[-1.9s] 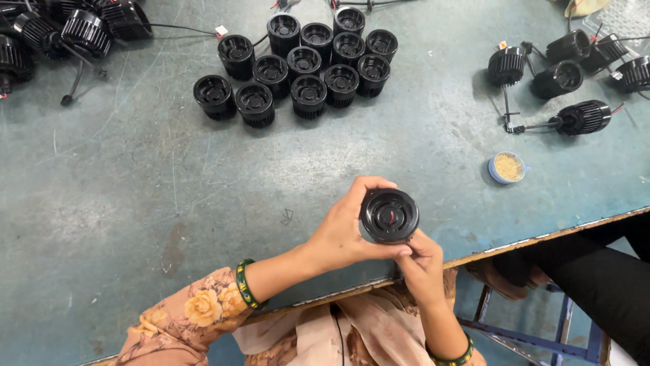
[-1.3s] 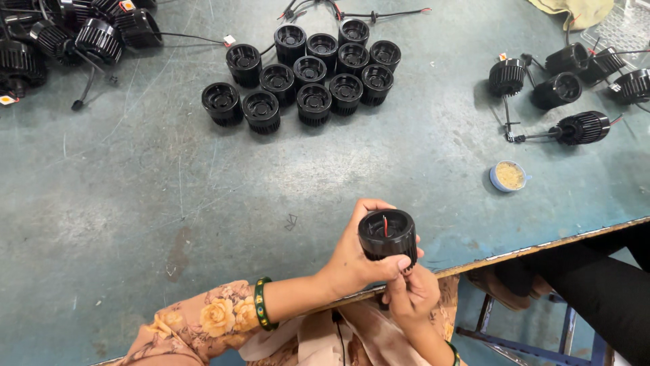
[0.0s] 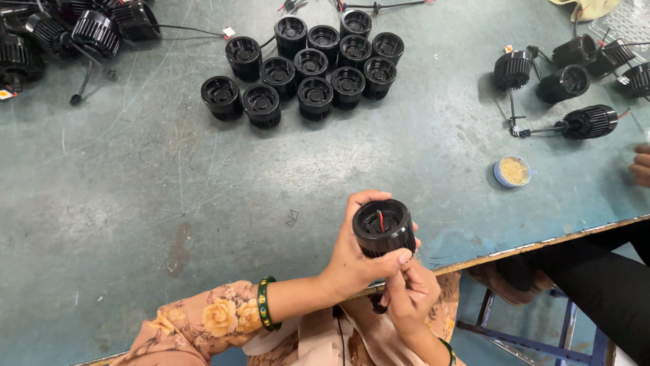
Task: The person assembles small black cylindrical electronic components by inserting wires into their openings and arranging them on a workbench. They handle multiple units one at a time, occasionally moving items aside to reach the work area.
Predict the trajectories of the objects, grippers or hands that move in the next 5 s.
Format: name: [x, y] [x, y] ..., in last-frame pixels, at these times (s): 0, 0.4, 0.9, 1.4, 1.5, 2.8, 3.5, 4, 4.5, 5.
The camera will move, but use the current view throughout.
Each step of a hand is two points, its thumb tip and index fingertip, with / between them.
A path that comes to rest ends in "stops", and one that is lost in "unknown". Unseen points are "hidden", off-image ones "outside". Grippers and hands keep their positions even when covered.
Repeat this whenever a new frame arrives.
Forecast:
black finned cylindrical housing with wire: [384, 230] [400, 242] [394, 231] [395, 223] [395, 219] [391, 218] [405, 152] [479, 44] [504, 45] [504, 45]
left hand: [405, 255]/[387, 199] [419, 273]/[402, 205] [397, 249]/[400, 197] [401, 241]/[400, 192] [399, 242]/[395, 191] [393, 245]/[391, 193] [367, 197]/[350, 159] [365, 210]/[358, 184] [365, 205]/[359, 182] [369, 195]/[365, 176]
right hand: [395, 266]/[385, 271] [394, 262]/[383, 267] [402, 253]/[411, 236] [392, 233]/[399, 225] [393, 230]/[401, 224] [390, 236]/[395, 234] [422, 126]/[423, 127] [502, 5]/[498, 6] [538, 42]/[542, 36] outside/[648, 169]

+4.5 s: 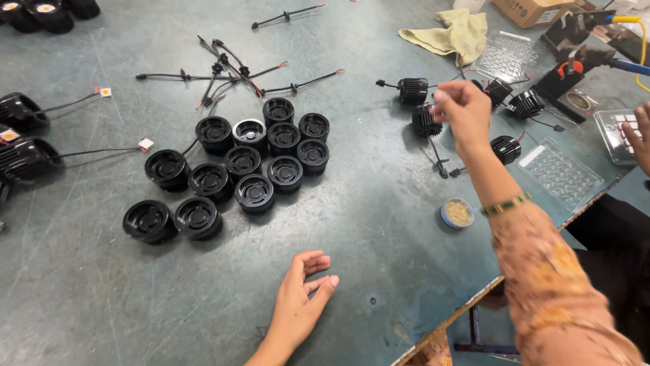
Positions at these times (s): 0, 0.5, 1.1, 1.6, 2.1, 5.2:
bunch of black cables with red tips: [227, 73] [227, 73] [227, 73] [227, 73] [227, 73] [321, 47]
left hand: [334, 279]/[322, 255] [335, 265]/[325, 245] [334, 264]/[326, 247] [336, 258]/[329, 243] [252, 165]/[244, 156] [321, 63]/[311, 61]
right hand: [439, 94]/[441, 89] [581, 190]/[558, 183] [550, 214]/[508, 200] outside [385, 280]/[382, 270] unknown

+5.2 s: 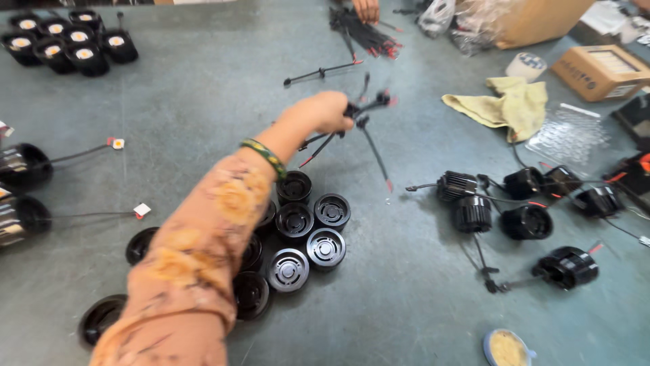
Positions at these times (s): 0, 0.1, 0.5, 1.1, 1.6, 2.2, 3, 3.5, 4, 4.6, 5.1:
bunch of black cables with red tips: [353, 114] [344, 99] [354, 296] [387, 336] stops
black cable with red tip and grommet: hidden hidden hidden hidden hidden hidden hidden hidden [380, 286] outside outside
left hand: [352, 126]/[341, 122] [356, 106]/[341, 110] [372, 281]/[360, 286] [295, 323]/[305, 307] [278, 358]/[290, 343] [284, 361]/[292, 344] [277, 354]/[287, 340] [303, 364]/[311, 349] [320, 360]/[329, 348] outside/[339, 344] outside/[329, 362]

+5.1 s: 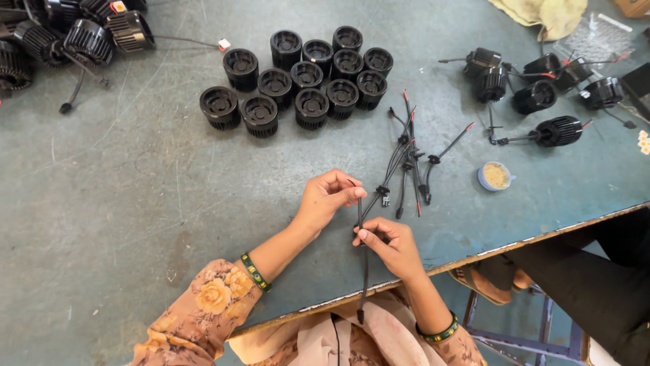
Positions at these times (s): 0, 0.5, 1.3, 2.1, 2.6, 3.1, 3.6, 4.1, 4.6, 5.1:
black cable with red tip and grommet: [364, 249] [371, 248] [378, 257] [379, 260] [378, 264] [373, 267] [370, 262] [365, 264] [368, 264] [371, 264]
left hand: [359, 190]/[357, 187] [359, 192]/[360, 186] [364, 199]/[365, 199] [365, 202]/[367, 202] [366, 205]/[367, 205] [366, 207]/[366, 206] [359, 202]/[356, 202] stops
right hand: [363, 233]/[359, 233] [379, 214]/[376, 207] [372, 202]/[372, 196] [377, 203]/[375, 196] [376, 205]/[376, 201] [377, 206]/[376, 205] [368, 209]/[372, 200] [362, 209]/[364, 201] stops

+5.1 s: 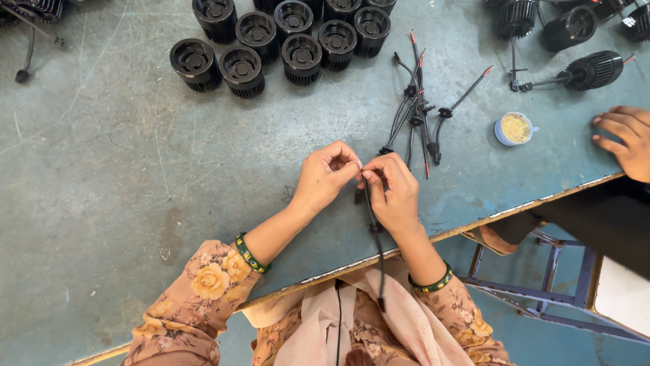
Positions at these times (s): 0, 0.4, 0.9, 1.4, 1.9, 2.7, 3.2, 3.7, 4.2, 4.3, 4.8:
black cable with red tip and grommet: [376, 229] [377, 227] [379, 227] [379, 227] [377, 229] [593, 115] [526, 187] [632, 114] [609, 115] [608, 114] [601, 112]
left hand: [357, 164]/[356, 166] [356, 162]/[355, 164] [359, 163]/[360, 164] [360, 163]/[364, 158] [355, 162]/[355, 162] [374, 178]/[377, 160] [401, 279]/[411, 279] [397, 303]/[404, 293] stops
right hand: [367, 168]/[367, 168] [364, 173]/[371, 161] [367, 171]/[367, 164] [370, 171]/[370, 165] [364, 173]/[364, 167] outside outside [542, 118]/[533, 119] [528, 124]/[521, 124] stops

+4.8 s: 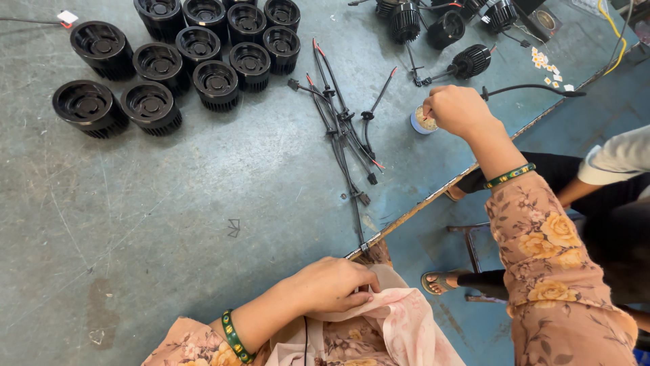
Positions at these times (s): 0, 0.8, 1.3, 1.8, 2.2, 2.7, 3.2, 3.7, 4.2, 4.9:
black finned cylindrical housing: [216, 85] [216, 85] [216, 85] [217, 83] [271, 159] [304, 191] [308, 196] [307, 199] [309, 199] [322, 203]
black cable with red tip and grommet: [485, 94] [502, 93] [425, 182] [399, 212] [383, 187] [397, 206] [404, 209] [403, 208] [404, 207] [380, 209]
left hand: [368, 300]/[371, 292] [369, 300]/[370, 293] [287, 146]/[277, 128] [242, 86]/[192, 62] [236, 154]/[281, 145] [275, 188]/[306, 179] [279, 195]/[309, 186] [282, 198]/[309, 189] [290, 202]/[308, 190] [323, 216]/[299, 173]
right hand: [435, 112]/[427, 115] [444, 108]/[439, 108] [427, 139]/[425, 132] [408, 178]/[406, 166] [370, 189]/[371, 181] [339, 202]/[342, 193] [339, 204]/[343, 196] [340, 204]/[340, 194] [337, 204]/[338, 194] [347, 198]/[351, 191]

